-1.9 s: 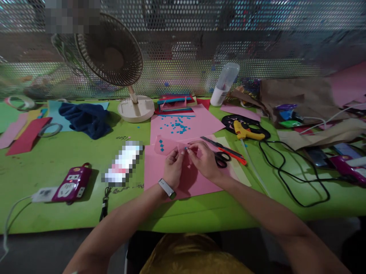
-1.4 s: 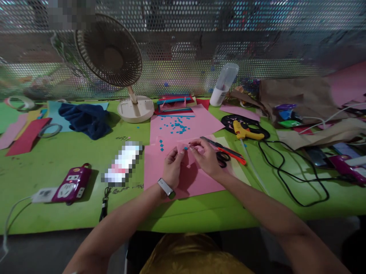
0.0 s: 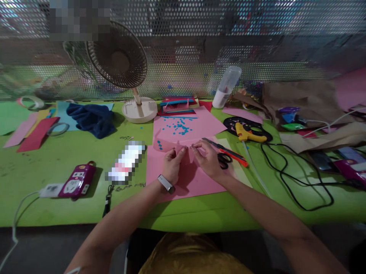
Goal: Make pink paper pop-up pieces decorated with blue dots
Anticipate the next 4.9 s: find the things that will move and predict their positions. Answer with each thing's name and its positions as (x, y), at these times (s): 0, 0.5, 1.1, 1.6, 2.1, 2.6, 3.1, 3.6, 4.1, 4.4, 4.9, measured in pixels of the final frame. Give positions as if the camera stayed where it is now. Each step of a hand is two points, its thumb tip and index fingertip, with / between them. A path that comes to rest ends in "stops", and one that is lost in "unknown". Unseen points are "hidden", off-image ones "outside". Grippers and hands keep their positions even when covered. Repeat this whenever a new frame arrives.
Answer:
left hand: (188, 148)/(184, 155) (183, 145)/(184, 154) (188, 148)/(191, 150) (189, 150)/(190, 151) (189, 149)/(191, 150) (189, 150)/(191, 151) (186, 148)/(188, 154) (188, 148)/(184, 156) (193, 151)/(189, 154) (191, 150)/(186, 150) (191, 150)/(188, 147)
right hand: (193, 148)/(193, 150) (195, 145)/(196, 148) (190, 148)/(194, 151) (191, 147)/(194, 151) (193, 146)/(195, 149) (190, 147)/(192, 150) (197, 142)/(195, 146) (192, 147)/(193, 151) (204, 132)/(203, 137) (247, 139)/(246, 132) (253, 140)/(250, 131)

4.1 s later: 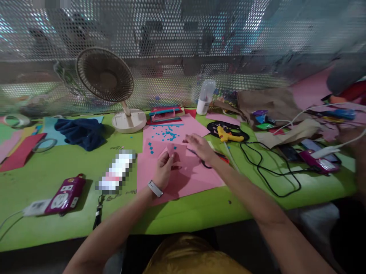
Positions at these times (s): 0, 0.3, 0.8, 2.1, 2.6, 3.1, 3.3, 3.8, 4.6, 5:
yellow hot glue gun: (226, 136) (225, 136) (226, 136) (188, 154) (186, 154) (185, 155) (185, 155) (185, 156) (208, 135) (228, 131)
left hand: (178, 154)/(176, 157) (177, 153)/(173, 153) (176, 153)/(175, 151) (169, 154)/(168, 151) stops
right hand: (187, 136)/(187, 141) (228, 140)/(227, 134) (234, 141)/(230, 133) (187, 162)/(187, 159) unknown

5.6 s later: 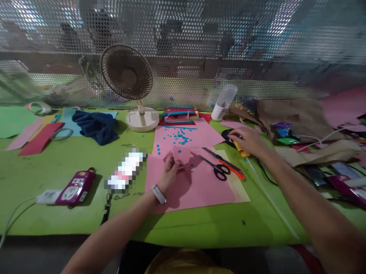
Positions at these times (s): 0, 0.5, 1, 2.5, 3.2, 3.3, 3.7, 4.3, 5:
right hand: (228, 137)/(228, 138) (177, 136)/(179, 135) (182, 134)/(184, 135) (183, 134)/(182, 134) (184, 133)/(182, 134) (186, 133)/(185, 133) (192, 138)/(190, 135) (182, 136)/(180, 138) (185, 136)/(184, 136)

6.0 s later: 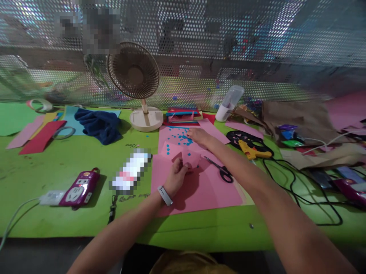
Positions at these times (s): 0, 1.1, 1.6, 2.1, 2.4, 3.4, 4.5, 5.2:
small blue paper dot: hidden hidden hidden hidden (190, 134) hidden hidden (190, 161)

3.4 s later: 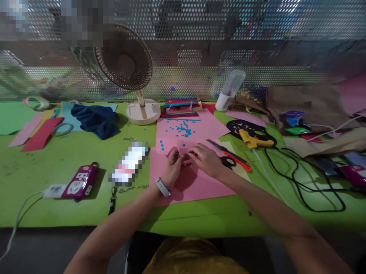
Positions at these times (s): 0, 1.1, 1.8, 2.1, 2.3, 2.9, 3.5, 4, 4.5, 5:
right hand: (190, 153)/(187, 155) (189, 153)/(188, 154) (189, 153)/(188, 154) (189, 152)/(188, 153) (188, 153)/(188, 153) (190, 153)/(190, 154) (190, 153)/(190, 154) (194, 149)/(194, 147) (193, 148)/(193, 149) (192, 150)/(193, 151)

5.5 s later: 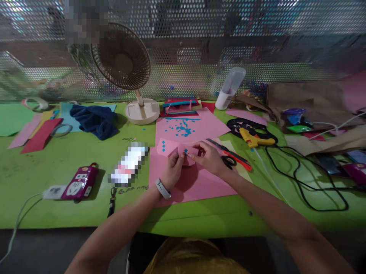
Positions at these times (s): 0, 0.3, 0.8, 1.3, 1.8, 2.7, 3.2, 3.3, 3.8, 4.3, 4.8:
left hand: (187, 152)/(185, 160) (188, 153)/(187, 159) (189, 153)/(187, 159) (190, 155)/(186, 162) (190, 155)/(183, 165) (184, 152)/(182, 157) (187, 153)/(183, 159) (188, 154)/(185, 158) (187, 161)/(189, 153) (190, 161)/(192, 161) (189, 159)/(188, 162)
right hand: (189, 155)/(190, 148) (189, 155)/(190, 151) (190, 154)/(190, 151) (192, 151)/(192, 149) (191, 152)/(191, 153) (201, 151)/(199, 152) (195, 150)/(194, 151) (191, 154)/(191, 155) (197, 153)/(194, 154) (195, 156)/(190, 156) (197, 157)/(194, 158)

